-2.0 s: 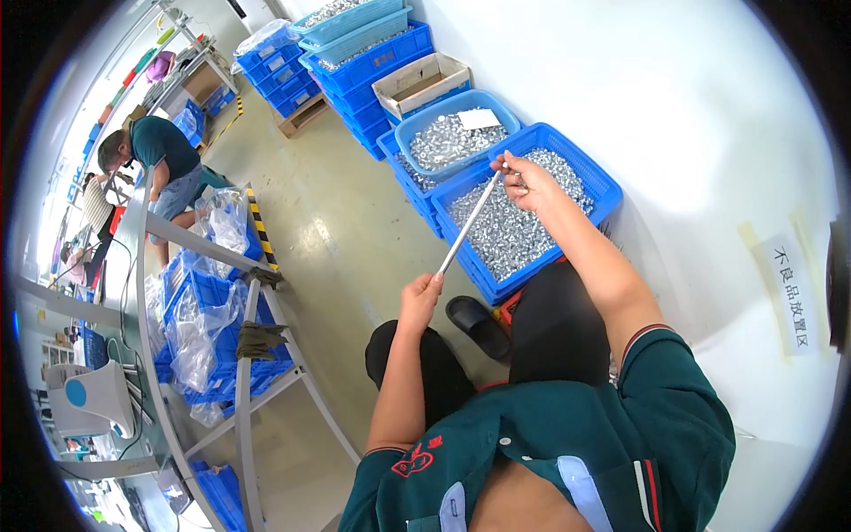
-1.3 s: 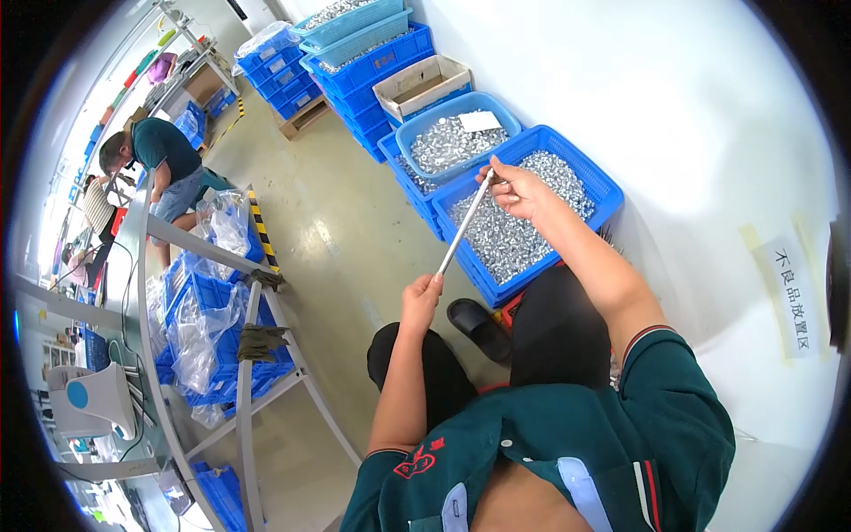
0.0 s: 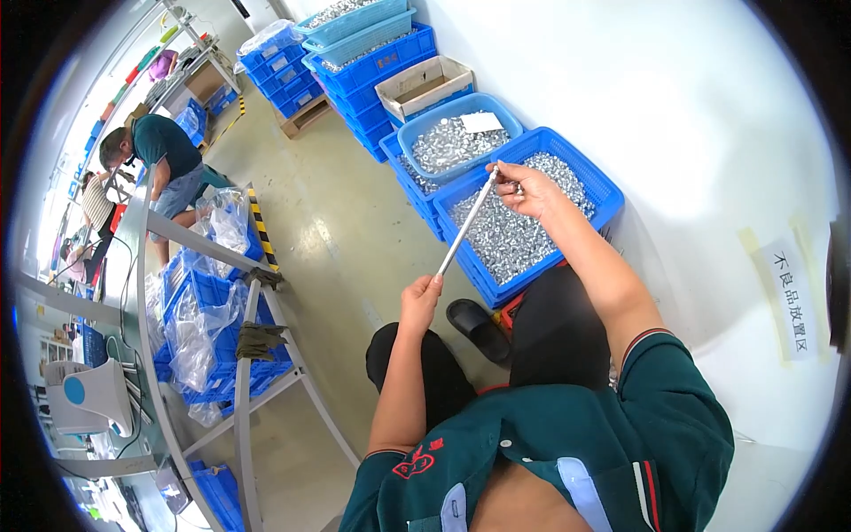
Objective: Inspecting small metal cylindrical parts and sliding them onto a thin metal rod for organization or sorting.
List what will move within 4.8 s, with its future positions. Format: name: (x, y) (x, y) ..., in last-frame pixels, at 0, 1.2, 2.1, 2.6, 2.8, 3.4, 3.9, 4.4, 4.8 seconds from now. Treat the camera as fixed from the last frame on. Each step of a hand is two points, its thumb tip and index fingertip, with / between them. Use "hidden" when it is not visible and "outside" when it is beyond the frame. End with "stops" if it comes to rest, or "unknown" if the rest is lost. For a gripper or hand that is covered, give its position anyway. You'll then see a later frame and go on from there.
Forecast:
thin metal rod: (467, 223) (463, 223) (522, 211) (445, 217) (449, 223) (446, 237) (457, 236) (470, 226) (459, 227)
handful of small metal cylindrical parts: (515, 188) hidden hidden (506, 207) (502, 224) (511, 220) (519, 217) (510, 191) (509, 200)
left hand: (438, 275)/(437, 294) (438, 277)/(439, 298) (488, 231)/(485, 264) (422, 258)/(429, 283) (427, 265)/(432, 288) (420, 285)/(423, 308) (432, 285)/(433, 306) (439, 275)/(437, 297) (428, 272)/(425, 293)
right hand: (500, 163)/(491, 169) (493, 166)/(483, 174) (519, 189)/(506, 200) (506, 189)/(504, 197) (497, 211)/(493, 214) (511, 208)/(511, 219) (513, 199)/(509, 204) (504, 169)/(496, 180) (491, 172)/(486, 180)

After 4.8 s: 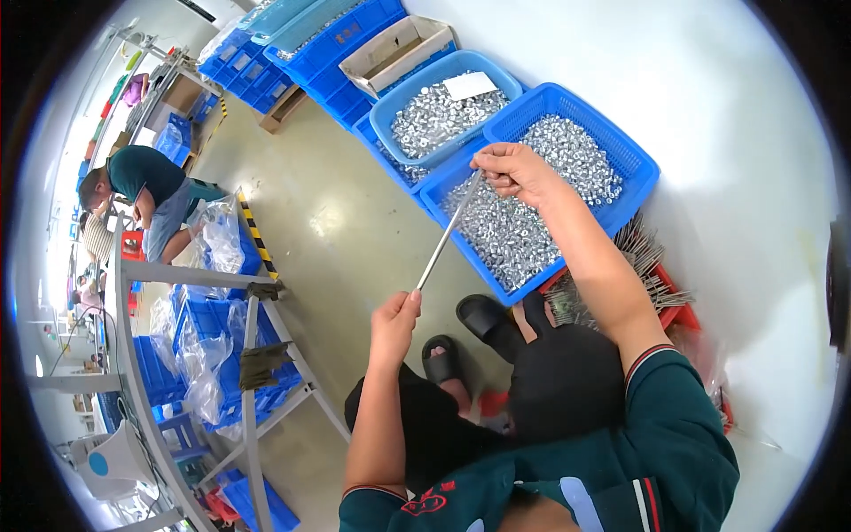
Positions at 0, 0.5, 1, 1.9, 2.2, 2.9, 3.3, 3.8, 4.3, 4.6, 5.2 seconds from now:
thin metal rod: (449, 230) (470, 246) (469, 258) (476, 261) (478, 263) (468, 252) (474, 258) (481, 262) (462, 251) (469, 256) (485, 262)
handful of small metal cylindrical parts: (509, 189) (509, 201) (500, 225) (511, 215) (515, 216) (490, 240) (515, 220) (513, 215) (506, 240) (507, 221) (518, 215)
left hand: (416, 293)/(416, 317) (447, 307)/(452, 325) (451, 313)/(455, 332) (454, 316)/(458, 333) (454, 317)/(458, 334) (448, 312)/(452, 331) (450, 314)/(453, 332) (454, 319)/(456, 334) (448, 311)/(453, 328) (450, 312)/(455, 330) (458, 317)/(460, 333)
right hand: (481, 155)/(477, 165) (474, 211)/(472, 217) (492, 209)/(478, 214) (506, 201)/(494, 203) (505, 198)/(496, 205) (484, 239)/(477, 242) (507, 201)/(495, 207) (503, 198)/(490, 198) (491, 224)/(485, 228) (502, 206)/(495, 207) (508, 192)/(505, 202)

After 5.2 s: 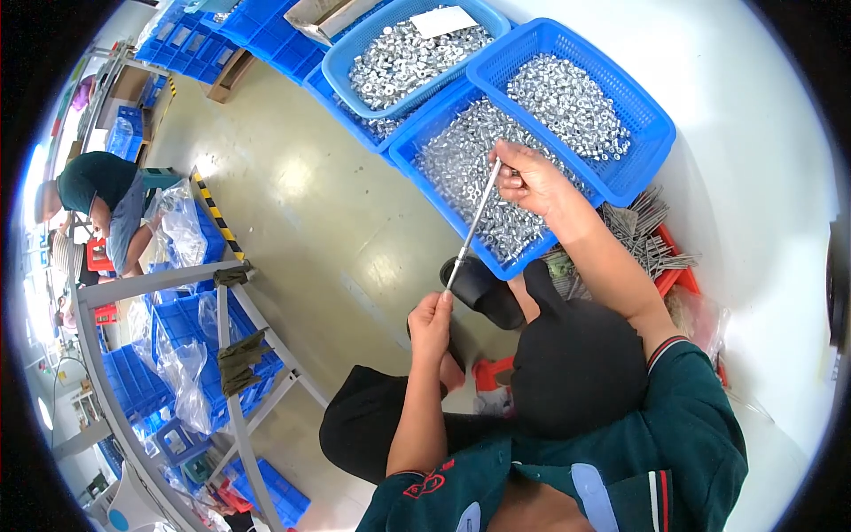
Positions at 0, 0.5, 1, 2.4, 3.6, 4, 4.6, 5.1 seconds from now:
thin metal rod: (473, 226) (468, 228) (466, 227) (470, 223) (476, 226) (455, 215) (474, 225) (473, 229)
handful of small metal cylindrical parts: (513, 174) hidden hidden (505, 166) (516, 171) (484, 199) (508, 160) hidden
right hand: (501, 146)/(496, 158) (488, 157)/(495, 163) (490, 157)/(487, 161) (500, 147)/(491, 154) (503, 146)/(502, 159) (484, 199)/(466, 185) (510, 137)/(501, 154) (493, 149)/(491, 155)

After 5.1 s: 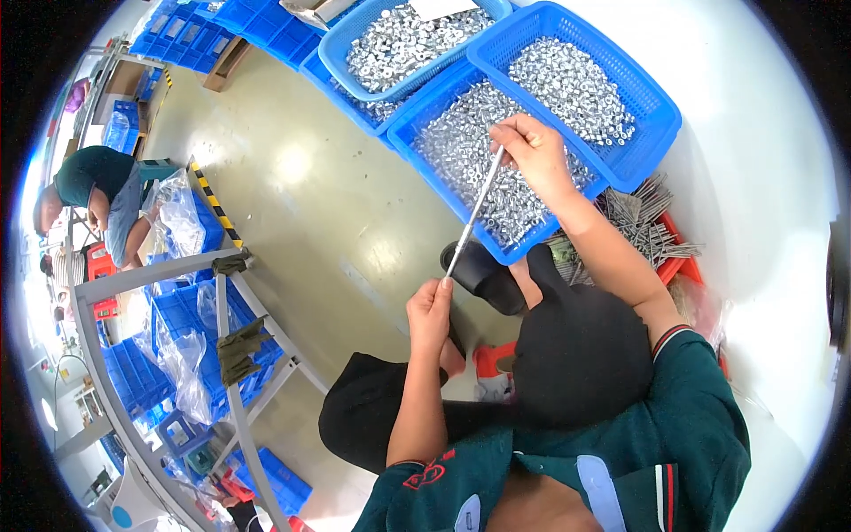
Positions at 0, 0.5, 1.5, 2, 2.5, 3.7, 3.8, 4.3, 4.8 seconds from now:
thin metal rod: (475, 213) (477, 208) (436, 198) (441, 196) (466, 202) (466, 204) (470, 203) (457, 198) (464, 204)
left hand: (446, 280)/(449, 298) (447, 280)/(452, 300) (427, 272)/(435, 292) (429, 271)/(437, 292) (446, 272)/(451, 292) stops
right hand: (495, 131)/(493, 137) (502, 121)/(485, 117) (464, 185)/(443, 165) (478, 193)/(478, 188) (496, 133)/(485, 145) (493, 133)/(477, 138) (495, 132)/(482, 138) (498, 137)/(485, 154) (502, 137)/(487, 142)

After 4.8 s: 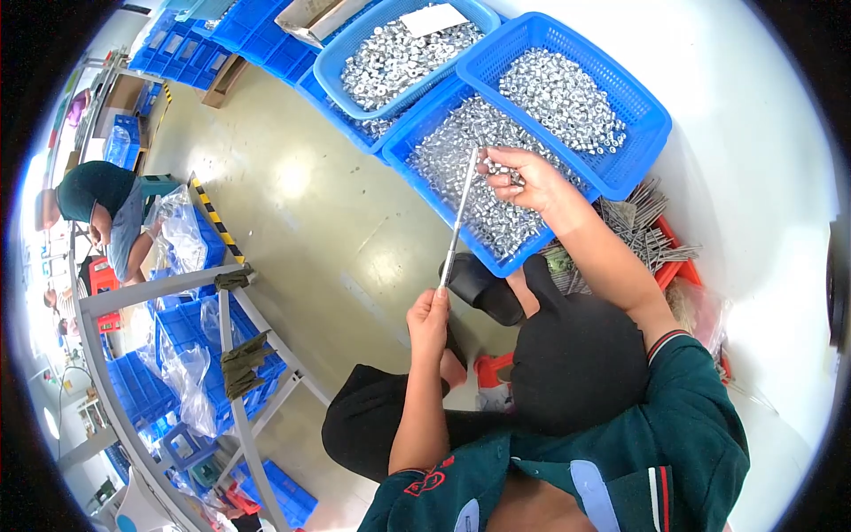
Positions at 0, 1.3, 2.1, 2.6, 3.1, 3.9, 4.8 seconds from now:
right hand: (493, 151)/(479, 156) (489, 147)/(481, 152) (487, 145)/(478, 151) (469, 164)/(462, 168) (463, 208)/(453, 213) (485, 144)/(482, 158) (490, 160)/(489, 165)

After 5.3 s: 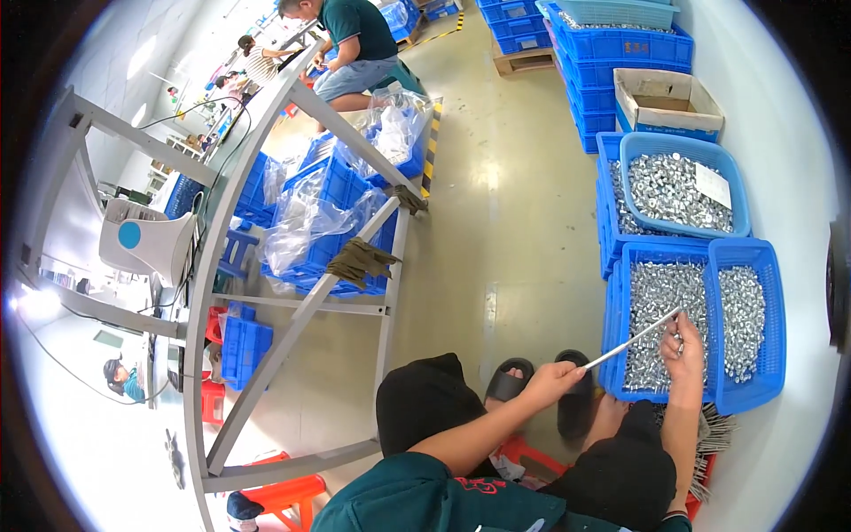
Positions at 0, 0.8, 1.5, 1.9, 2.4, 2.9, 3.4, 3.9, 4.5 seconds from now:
thin metal rod: (632, 342) (635, 346) (639, 346) (637, 349) (625, 328) (619, 340) (617, 344) (622, 326) (620, 333)
right hand: (684, 315)/(677, 316) (690, 310)/(679, 307) (692, 306)/(684, 306) (679, 315)/(679, 324) (663, 322)/(652, 321) (687, 311)/(676, 316) (676, 307)/(668, 310) (634, 327)/(627, 330) (673, 317)/(663, 318)

